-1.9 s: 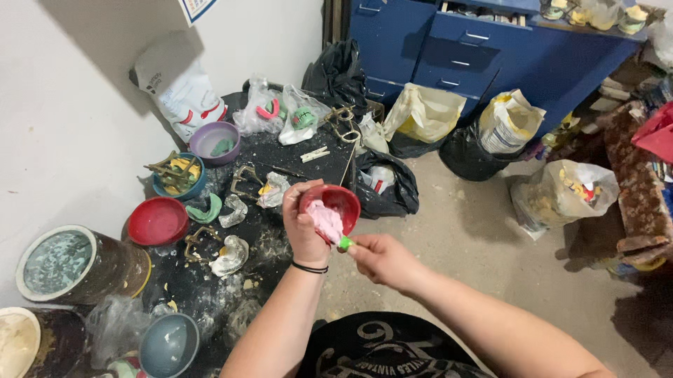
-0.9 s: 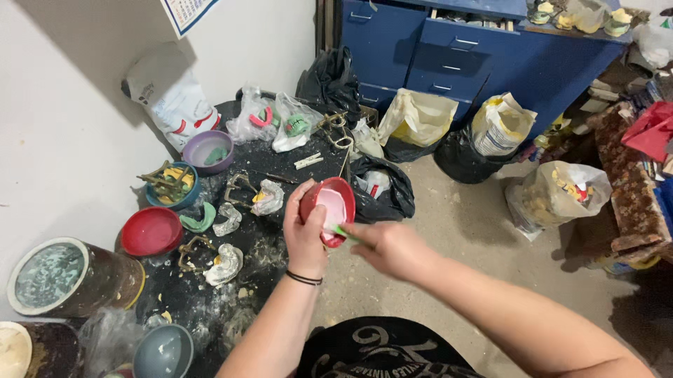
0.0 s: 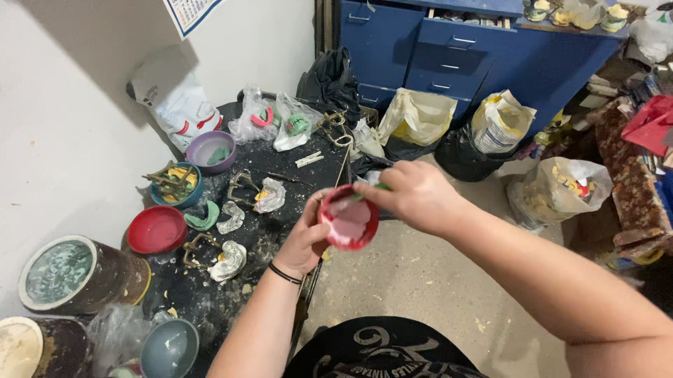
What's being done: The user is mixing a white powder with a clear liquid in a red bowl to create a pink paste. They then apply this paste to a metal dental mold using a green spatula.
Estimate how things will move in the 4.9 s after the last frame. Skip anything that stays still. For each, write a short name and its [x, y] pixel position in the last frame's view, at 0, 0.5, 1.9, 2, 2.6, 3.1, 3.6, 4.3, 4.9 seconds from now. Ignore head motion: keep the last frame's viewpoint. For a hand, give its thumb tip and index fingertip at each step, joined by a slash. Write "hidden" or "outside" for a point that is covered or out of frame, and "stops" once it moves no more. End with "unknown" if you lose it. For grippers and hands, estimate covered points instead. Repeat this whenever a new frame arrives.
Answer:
red mixing bowl: [348, 217] [323, 215] [320, 210] [328, 211] [339, 215] [317, 217] [319, 221] [313, 215] [293, 220]
green spatula: [368, 191] [345, 239] [380, 228] [372, 218] [351, 193] [337, 208] [327, 231] [339, 202] [333, 248]
left hand: [333, 229]/[335, 190] [314, 204]/[303, 199] [299, 201]/[301, 199] [308, 199]/[314, 195] [326, 233]/[322, 195] [303, 213]/[301, 197] [305, 209]/[307, 194] [304, 207]/[303, 191] [279, 224]/[284, 214]
right hand: [376, 192]/[363, 187] [350, 250]/[345, 246] [398, 234]/[395, 242] [390, 225]/[379, 210] [361, 189]/[349, 185] [361, 211]/[349, 203] [349, 233]/[342, 231] [360, 206]/[355, 204] [340, 252]/[331, 254]

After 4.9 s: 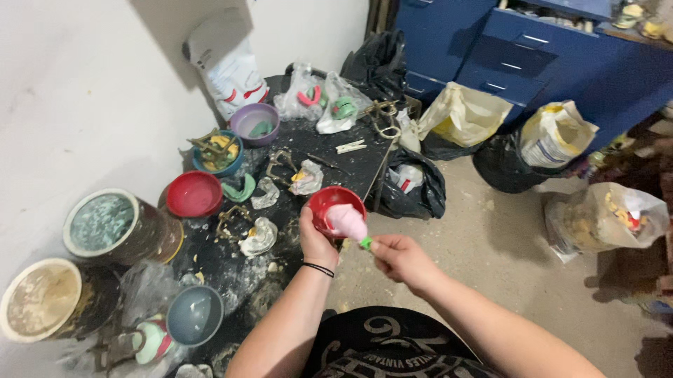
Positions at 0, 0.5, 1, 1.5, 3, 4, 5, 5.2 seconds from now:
green spatula: [365, 243] [376, 223] [381, 217] [387, 200] [395, 193] [385, 202] [393, 209] [398, 215]
metal dental impression tray: [266, 193] [266, 192] [267, 191] [330, 198] [372, 211] [375, 222] [374, 241] [371, 244]
left hand: [314, 209]/[319, 200] [283, 193]/[288, 190] [261, 197]/[259, 204] [326, 213]/[325, 208] [360, 221]/[358, 219] [363, 223]/[360, 224] [363, 236]/[362, 243] [359, 237]/[358, 243]
right hand: [372, 248]/[361, 248] [381, 227]/[372, 228] [386, 221]/[376, 221] [390, 202]/[380, 201] [422, 201]/[407, 178] [424, 195]/[402, 180] [409, 223]/[398, 201] [417, 226]/[405, 206]

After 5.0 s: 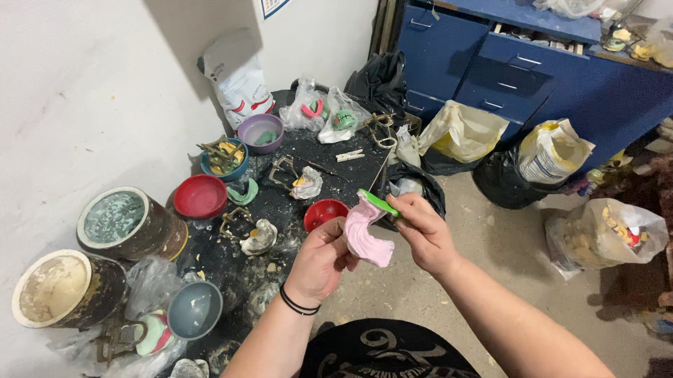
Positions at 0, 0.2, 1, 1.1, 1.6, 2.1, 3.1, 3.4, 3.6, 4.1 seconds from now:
green spatula: [383, 205] [387, 211] [387, 216] [393, 213] [388, 220] [395, 204] [326, 221] [336, 216] stops
metal dental impression tray: [364, 233] [361, 236] [341, 201] [340, 202] [344, 206] [378, 244] [294, 200] [317, 198] [332, 192] [369, 177]
left hand: [356, 233]/[355, 240] [352, 234]/[351, 239] [331, 217]/[335, 218] [330, 215]/[334, 218] [337, 217]/[335, 218] [371, 241]/[366, 243] [291, 214]/[286, 213] [315, 213]/[310, 211] [330, 208]/[326, 212] [358, 200]/[358, 199]
right hand: [399, 222]/[388, 200] [408, 225]/[396, 205] [420, 217]/[400, 215] [426, 219]/[406, 215] [411, 241]/[402, 222] [407, 229]/[404, 208] [349, 221]/[338, 216] [323, 220]/[324, 210] [332, 213]/[337, 207] [373, 181]/[379, 184]

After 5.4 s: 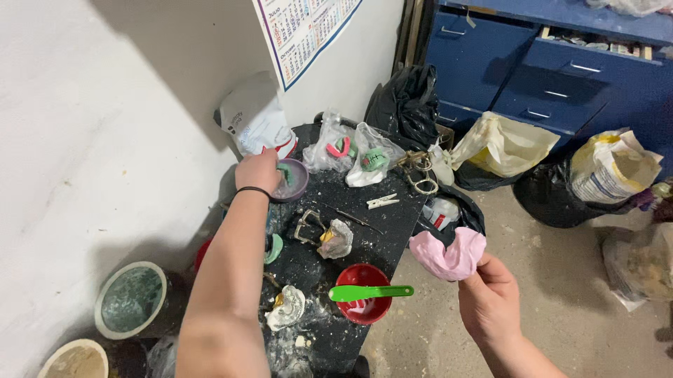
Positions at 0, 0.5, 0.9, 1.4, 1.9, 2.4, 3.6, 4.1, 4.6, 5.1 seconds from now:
metal dental impression tray: [448, 256] [447, 261] [446, 266] [441, 274] [383, 295] [378, 313] [392, 292] [400, 273] [395, 304] [400, 312]
green dental cast: [285, 173] [284, 170] [289, 184] [343, 257] [367, 311] hidden hidden hidden [397, 351] [407, 361]
left hand: [273, 172]/[270, 164] [274, 174]/[278, 162] [295, 181]/[291, 172] [348, 242]/[350, 227] [339, 254]/[387, 264] [349, 253]/[392, 288] [341, 250]/[398, 268] [402, 291]/[376, 254] [404, 304]/[383, 282] [401, 314]/[408, 298]
right hand: [462, 270]/[459, 260] [462, 274]/[461, 266] [463, 277]/[459, 273] [457, 284]/[455, 275] [412, 298]/[398, 297] [402, 329]/[404, 325] [414, 318]/[414, 312] [428, 281]/[418, 287] [416, 295]/[415, 302] [426, 293]/[426, 286]

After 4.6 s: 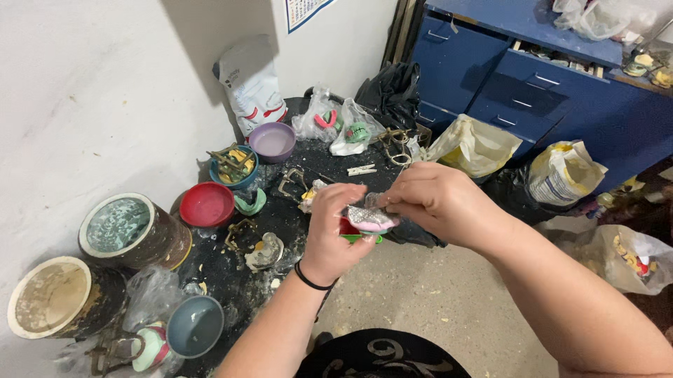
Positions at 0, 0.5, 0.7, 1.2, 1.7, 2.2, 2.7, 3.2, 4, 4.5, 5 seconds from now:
metal dental impression tray: [370, 215] [374, 221] [374, 221] [355, 183] [377, 172] [362, 166] [371, 170] [369, 174] [379, 174] [391, 179] [392, 176]
green dental cast: [370, 232] [377, 238] [379, 237] [360, 200] [382, 190] [366, 183] [366, 186] [370, 191] [383, 194] [391, 198] [388, 198]
left hand: [377, 225]/[362, 199] [373, 231]/[381, 210] [371, 231]/[378, 213] [364, 209]/[346, 179] [386, 200]/[366, 168] [374, 191]/[349, 158] [375, 197]/[354, 157] [381, 200]/[359, 161] [392, 191]/[374, 167] [397, 193]/[395, 165] [396, 189]/[392, 162]
right hand: [388, 202]/[387, 206] [396, 201]/[397, 193] [408, 200]/[406, 186] [421, 225]/[452, 179] [406, 251]/[446, 182] [427, 250]/[468, 185] [400, 259]/[455, 189] [417, 259]/[465, 179] [442, 247]/[485, 171] [389, 263]/[447, 199] [417, 278]/[437, 193]

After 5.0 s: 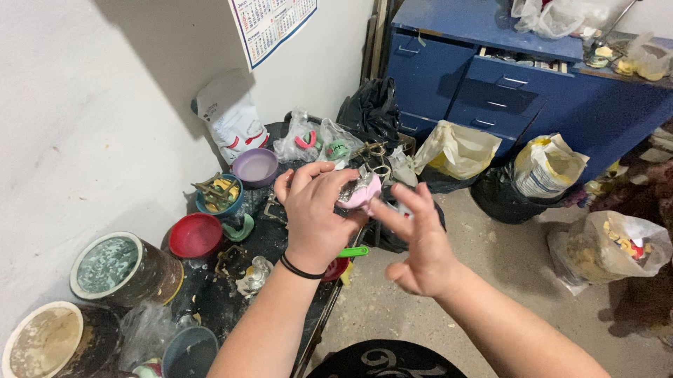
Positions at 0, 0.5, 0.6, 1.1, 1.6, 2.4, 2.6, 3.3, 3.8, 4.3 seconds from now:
red mixing bowl: [338, 267] [338, 267] [338, 267] [338, 267] [338, 267] [321, 255] [322, 252] [338, 227] stops
metal dental impression tray: [357, 189] [356, 193] [355, 196] [358, 200] [308, 188] [259, 223] [251, 230] [298, 262] [306, 257] [303, 263]
left hand: [364, 201]/[355, 176] [365, 206]/[351, 182] [359, 210]/[350, 184] [369, 205]/[355, 187] [321, 201]/[301, 178] [268, 232]/[255, 213] [261, 241]/[247, 221] [299, 271]/[298, 254] [304, 267]/[305, 249] [290, 285]/[300, 266]
right hand: [388, 284]/[396, 201] [374, 278]/[401, 230] [375, 273]/[404, 224] [382, 304]/[414, 224] [403, 237]/[413, 185] [346, 274]/[325, 265] [352, 265]/[332, 258] [353, 241]/[338, 234] stops

